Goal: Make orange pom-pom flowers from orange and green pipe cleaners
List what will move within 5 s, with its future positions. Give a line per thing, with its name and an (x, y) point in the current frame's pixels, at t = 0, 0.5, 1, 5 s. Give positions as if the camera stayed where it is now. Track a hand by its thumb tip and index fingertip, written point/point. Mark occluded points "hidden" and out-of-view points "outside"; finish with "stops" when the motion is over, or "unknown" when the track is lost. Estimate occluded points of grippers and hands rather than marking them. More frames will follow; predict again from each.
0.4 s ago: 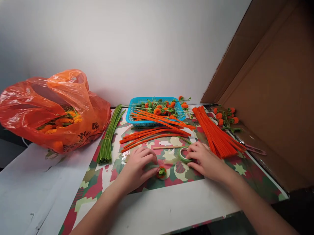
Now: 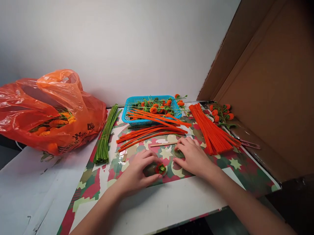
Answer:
green floral tape roll: (180, 153) hidden hidden (199, 172)
orange pom-pom flower with green stem: (161, 170) (160, 164) (164, 152) (163, 151)
left hand: (158, 173)/(162, 168) (162, 166)/(167, 165) (162, 153)/(165, 149) unknown
right hand: (175, 157)/(177, 153) (170, 159)/(170, 162) (168, 154)/(168, 156) unknown

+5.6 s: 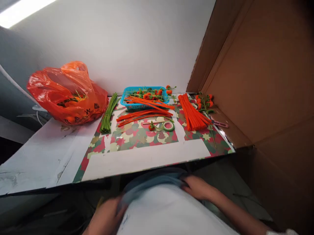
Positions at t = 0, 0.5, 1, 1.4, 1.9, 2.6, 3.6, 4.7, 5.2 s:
right hand: (183, 187)/(182, 187) (155, 132)/(156, 127) (156, 128)/(154, 128) (156, 127)/(155, 128) (155, 127)/(155, 128) (154, 126)/(153, 127) (153, 127)/(153, 128) stops

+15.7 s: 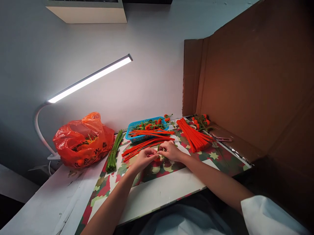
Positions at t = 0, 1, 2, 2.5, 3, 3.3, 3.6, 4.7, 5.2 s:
orange pom-pom flower with green stem: (158, 155) (157, 158) (157, 154) (158, 151) (157, 153) (156, 159) (156, 157) (158, 151) (154, 160)

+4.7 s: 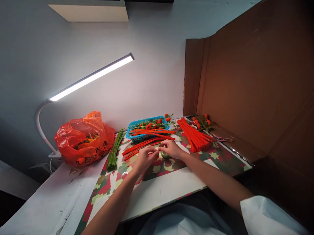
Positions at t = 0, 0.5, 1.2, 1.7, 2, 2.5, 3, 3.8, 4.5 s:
orange pom-pom flower with green stem: (158, 151) (155, 160) (157, 154) (159, 151) (157, 155) (157, 158) (153, 164) (154, 155) (152, 160)
left hand: (160, 152)/(159, 155) (156, 157)/(157, 162) (160, 157)/(160, 162) (159, 155)/(158, 158) (159, 155)/(158, 160) (159, 156)/(157, 156) (157, 159)/(159, 166) (157, 154)/(156, 158) (156, 157)/(155, 161)
right hand: (158, 149)/(160, 151) (156, 153)/(156, 155) (157, 154)/(158, 155) (157, 151)/(158, 152) (157, 153)/(157, 153) (156, 152)/(158, 153) (155, 155)/(155, 156) (156, 152)/(155, 153) (156, 156)/(157, 156)

